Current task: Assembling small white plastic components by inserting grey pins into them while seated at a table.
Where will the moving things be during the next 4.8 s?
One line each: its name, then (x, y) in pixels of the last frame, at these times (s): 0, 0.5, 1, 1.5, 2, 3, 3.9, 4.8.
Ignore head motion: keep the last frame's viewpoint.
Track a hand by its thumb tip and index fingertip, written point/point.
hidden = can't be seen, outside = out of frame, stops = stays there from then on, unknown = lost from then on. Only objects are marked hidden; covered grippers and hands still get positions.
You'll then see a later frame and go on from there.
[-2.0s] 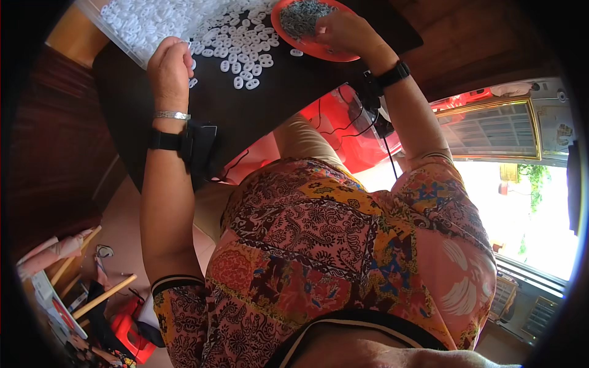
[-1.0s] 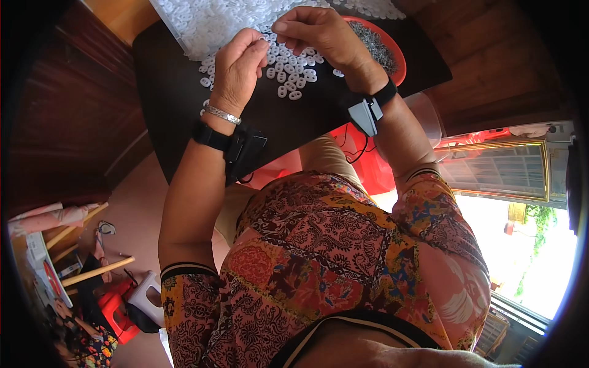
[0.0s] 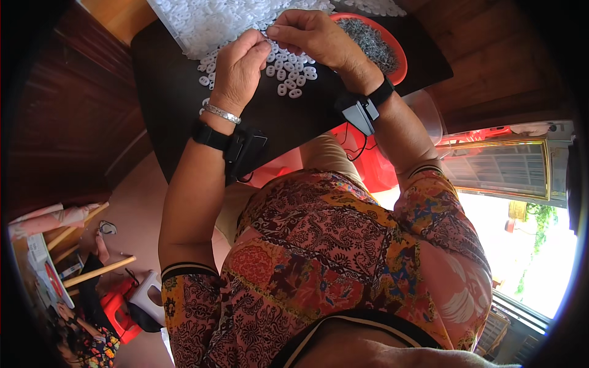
white oval plastic piece: (264, 35) (262, 36) (248, 35) (235, 35) (239, 36) (235, 41) (237, 42) (246, 51)
white oval plastic piece: hidden hidden hidden hidden (253, 53) (247, 46) (249, 41) (245, 41)
left hand: (267, 43)/(265, 54) (265, 46)/(263, 55) (235, 36)/(240, 41) (231, 34)/(237, 42) (234, 36)/(240, 43) (226, 38)/(235, 45) (232, 41)/(241, 50) (243, 51)/(246, 59)
right hand: (269, 29)/(274, 40) (267, 35)/(270, 35) (262, 44)/(263, 38) (273, 67)/(268, 59) (258, 54)/(253, 51) (249, 51)/(239, 40) (253, 39)/(239, 36) (252, 40)/(243, 37)

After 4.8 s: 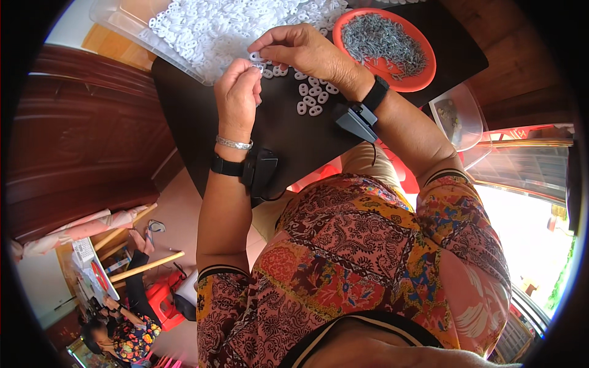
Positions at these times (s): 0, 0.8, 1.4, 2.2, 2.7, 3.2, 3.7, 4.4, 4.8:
white oval plastic piece: (258, 67) (253, 68) (247, 63) (246, 66) (245, 68) stops
left hand: (255, 68)/(260, 76) (252, 66)/(259, 71) (243, 64)/(255, 65) (241, 66)/(249, 75) (240, 67)/(248, 73) (245, 70)/(249, 77) stops
right hand: (262, 55)/(252, 53) (261, 75)/(251, 56) (258, 70)/(249, 52) (253, 82)/(239, 60) (252, 68)/(244, 56) (255, 70)/(244, 61) (254, 81)/(244, 62) stops

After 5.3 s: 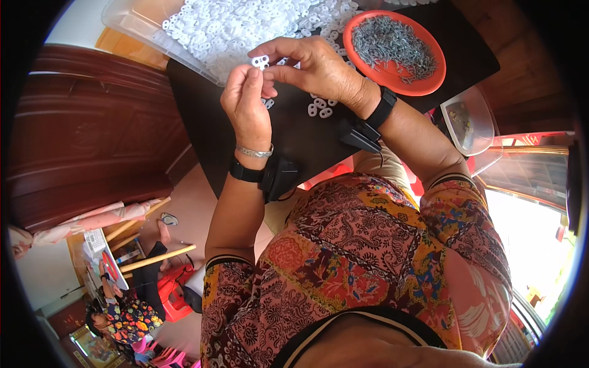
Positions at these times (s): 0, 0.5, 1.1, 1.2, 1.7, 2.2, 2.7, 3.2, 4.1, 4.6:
white oval plastic piece: (260, 61) (258, 67) (262, 70) (262, 71) (262, 76) hidden hidden hidden hidden hidden
left hand: (252, 69)/(263, 73) (246, 66)/(261, 71) (250, 68)/(264, 74) (250, 68)/(264, 74) (250, 73)/(264, 77) (249, 69)/(261, 82) (248, 58)/(257, 66) (242, 59)/(253, 66) (246, 56)/(256, 64) (251, 57)/(260, 65)
right hand: (266, 76)/(253, 55) (266, 82)/(252, 62) (264, 83)/(256, 66) (265, 84)/(257, 67) (263, 86)/(255, 73) (263, 77)/(266, 75) unknown

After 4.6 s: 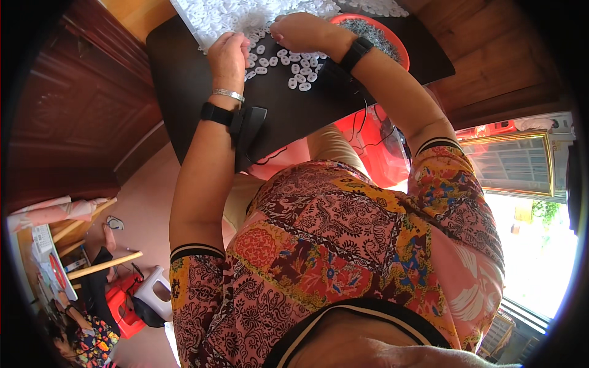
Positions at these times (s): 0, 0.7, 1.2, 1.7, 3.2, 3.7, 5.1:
white oval plastic piece: hidden (263, 37) (267, 43) (263, 36) (265, 43) (268, 42) (288, 43)
left hand: (243, 34)/(248, 43) (262, 38)/(270, 48) (263, 41)/(266, 49) (262, 39)/(266, 43) (260, 41)/(264, 48) (264, 42)/(267, 49) (286, 44)/(287, 55)
right hand: (283, 40)/(280, 37) (271, 38)/(267, 35) (273, 44)/(268, 39) (271, 38)/(266, 39) (357, 54)/(355, 50) (348, 53)/(352, 50) (288, 31)/(295, 46)

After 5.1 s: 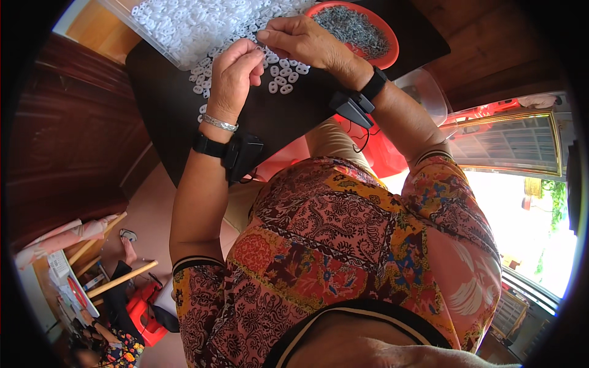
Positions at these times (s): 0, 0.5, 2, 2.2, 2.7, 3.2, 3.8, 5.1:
white oval plastic piece: (261, 49) (261, 48) (254, 49) (256, 52) (250, 49) (244, 46) (233, 44) (211, 45)
white oval plastic piece: hidden hidden hidden hidden hidden hidden (255, 30) (225, 43)
left hand: (259, 50)/(263, 61) (258, 51)/(261, 62) (252, 51)/(255, 63) (256, 51)/(259, 64) (259, 52)/(263, 64) (239, 43)/(245, 54) (229, 41)/(234, 47) (204, 46)/(215, 50)
right hand: (259, 36)/(271, 50) (259, 39)/(269, 55) (265, 48)/(264, 46) (267, 51)/(268, 50) (265, 49)/(267, 48) (262, 49)/(262, 56) (261, 30)/(257, 27) (228, 40)/(223, 37)

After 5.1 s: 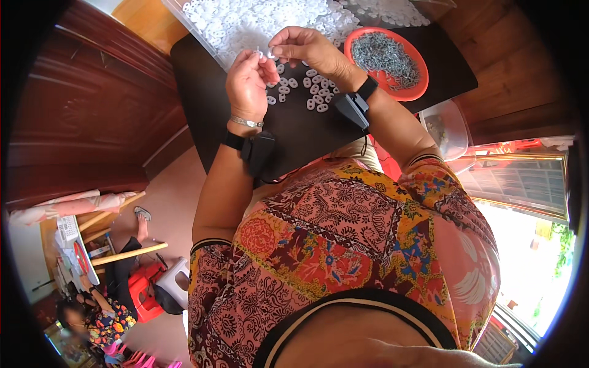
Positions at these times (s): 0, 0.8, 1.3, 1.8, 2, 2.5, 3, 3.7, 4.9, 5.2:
white oval plastic piece: (259, 54) (255, 54) (263, 58) (266, 60) (268, 60) (264, 60) (267, 62) hidden (269, 61) hidden
left hand: (252, 54)/(262, 59) (249, 54)/(259, 57) (257, 57)/(264, 61) (263, 60)/(267, 66) stops

